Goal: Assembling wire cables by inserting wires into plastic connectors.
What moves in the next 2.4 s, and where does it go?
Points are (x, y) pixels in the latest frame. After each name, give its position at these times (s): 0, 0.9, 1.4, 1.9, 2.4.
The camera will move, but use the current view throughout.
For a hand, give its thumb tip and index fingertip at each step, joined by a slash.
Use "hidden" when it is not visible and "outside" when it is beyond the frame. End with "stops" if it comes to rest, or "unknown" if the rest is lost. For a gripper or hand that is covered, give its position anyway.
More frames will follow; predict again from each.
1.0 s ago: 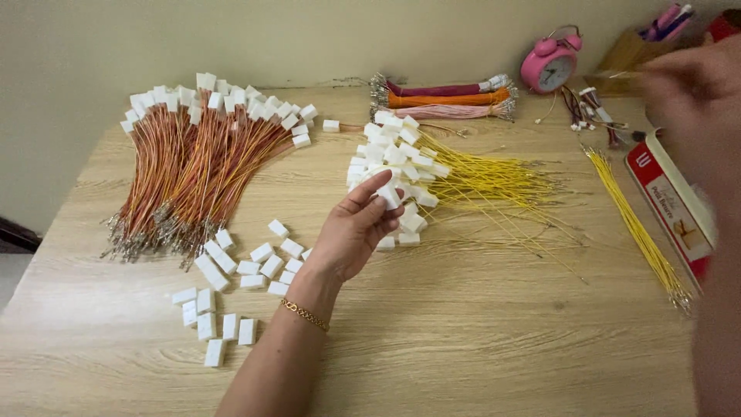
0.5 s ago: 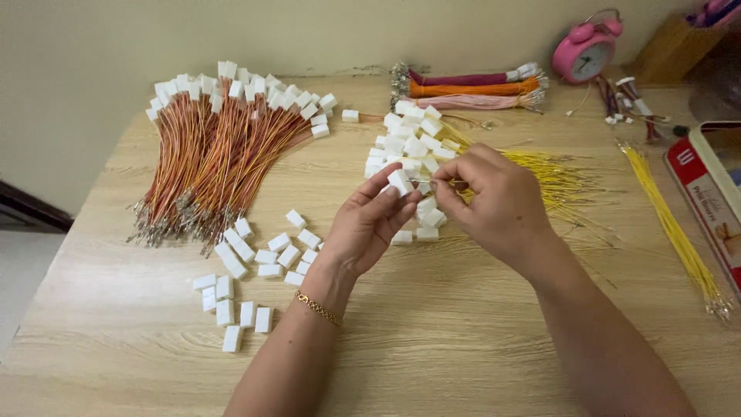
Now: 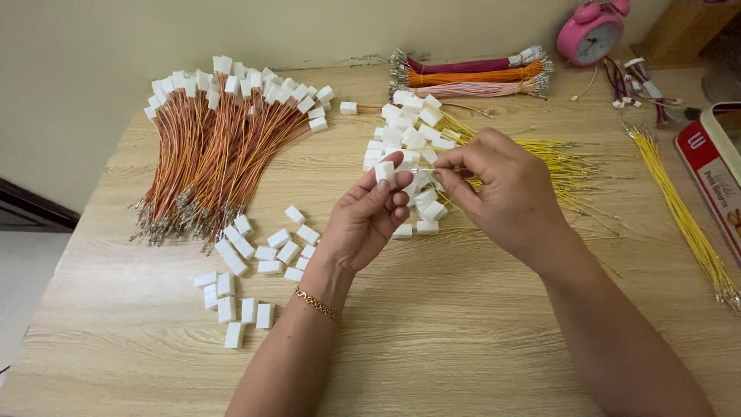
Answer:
white plastic connector: (384, 174) (404, 183) (406, 186) stops
yellow wire with metal terminal: (433, 170) (436, 178) (432, 182) (428, 187) (423, 187)
left hand: (383, 180)/(398, 156) (382, 176)/(407, 172) (383, 176)/(410, 175) stops
right hand: (438, 176)/(442, 167) (438, 181)/(444, 171) (436, 188)/(442, 179) (429, 188)/(437, 179) (421, 187)/(429, 181)

